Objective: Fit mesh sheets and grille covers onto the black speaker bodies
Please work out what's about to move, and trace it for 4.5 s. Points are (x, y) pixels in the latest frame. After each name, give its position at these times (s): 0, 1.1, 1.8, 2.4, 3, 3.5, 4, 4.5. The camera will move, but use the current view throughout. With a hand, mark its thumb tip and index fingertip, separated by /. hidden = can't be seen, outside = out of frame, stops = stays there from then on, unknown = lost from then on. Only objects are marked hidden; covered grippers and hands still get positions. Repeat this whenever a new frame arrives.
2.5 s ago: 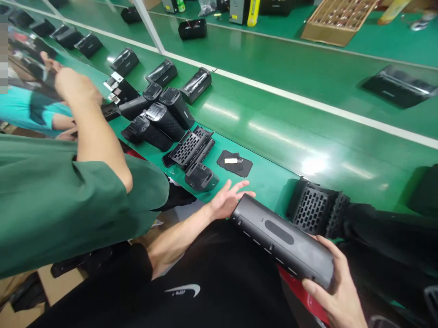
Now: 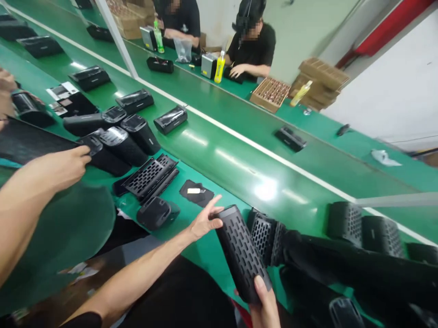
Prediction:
black speaker with grille: (242, 254) (267, 180) stops
black perforated grille cover: (261, 235) (261, 235) (236, 238) (218, 239) stops
small white tool: (194, 190) (194, 190) (194, 190) (194, 190) (193, 193) (199, 192) (204, 199) (212, 196)
right hand: (260, 275)/(252, 262) (259, 264)/(260, 272) unknown

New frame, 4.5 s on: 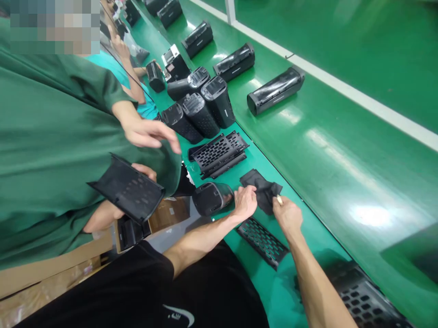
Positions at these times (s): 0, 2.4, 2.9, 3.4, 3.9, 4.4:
black mesh sheet: (264, 192) (259, 218) (270, 245) (271, 244) (267, 242) (265, 241)
small white tool: (279, 200) (275, 189) stops
right hand: (278, 200)/(277, 205) (285, 217)/(273, 207) (288, 248)/(288, 249) (292, 254)/(299, 259) (284, 251)/(291, 258) (286, 245)/(290, 246)

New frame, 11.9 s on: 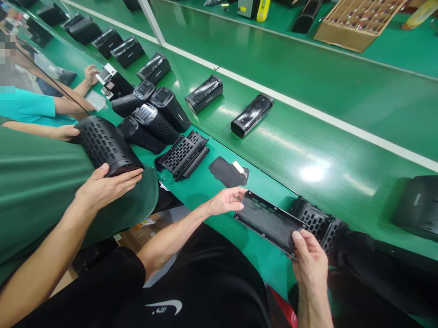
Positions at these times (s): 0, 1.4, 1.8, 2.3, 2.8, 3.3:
black speaker body: (253, 115) (254, 118) (254, 134) (255, 170) (258, 257) (245, 247)
black perforated grille cover: (269, 223) (206, 169) (218, 198) (249, 233) (246, 226) hidden
black mesh sheet: (269, 221) (206, 169) (218, 198) (249, 233) hidden hidden
left hand: (110, 170)/(140, 171) (175, 143)/(200, 137) (195, 176)/(226, 165) (235, 227)/(265, 217) (249, 231)/(266, 223) (249, 230)/(266, 216)
right hand: (294, 232)/(296, 232) (242, 119)/(264, 121) unknown

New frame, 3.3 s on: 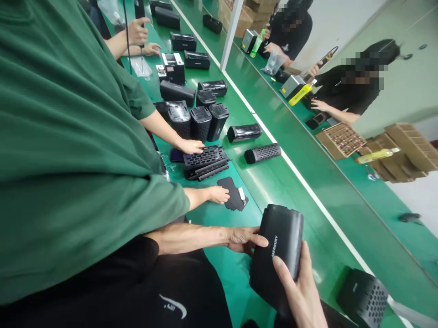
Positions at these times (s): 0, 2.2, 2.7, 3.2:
black speaker body: (277, 258) (278, 235) (268, 238) (273, 255)
left hand: (268, 247)/(274, 242) (273, 233)/(280, 208) (201, 108)/(206, 114) (240, 199)/(249, 191)

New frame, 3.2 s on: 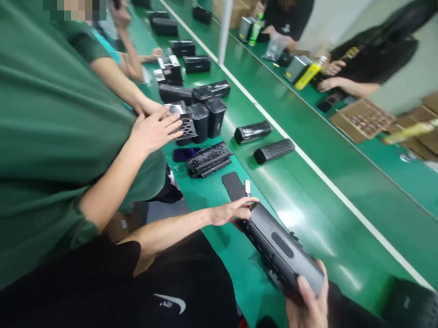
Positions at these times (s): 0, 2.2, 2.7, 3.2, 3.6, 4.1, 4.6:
black speaker body: (282, 251) (247, 219) (256, 224) (261, 224) (272, 217) (340, 202) (336, 209)
black perforated grille cover: hidden hidden hidden (262, 228) (273, 219) (345, 199) (337, 211)
left hand: (243, 193)/(254, 185) (247, 225)/(259, 203) (247, 205)/(249, 200) (250, 206)/(249, 192) (270, 201)/(263, 189) unknown

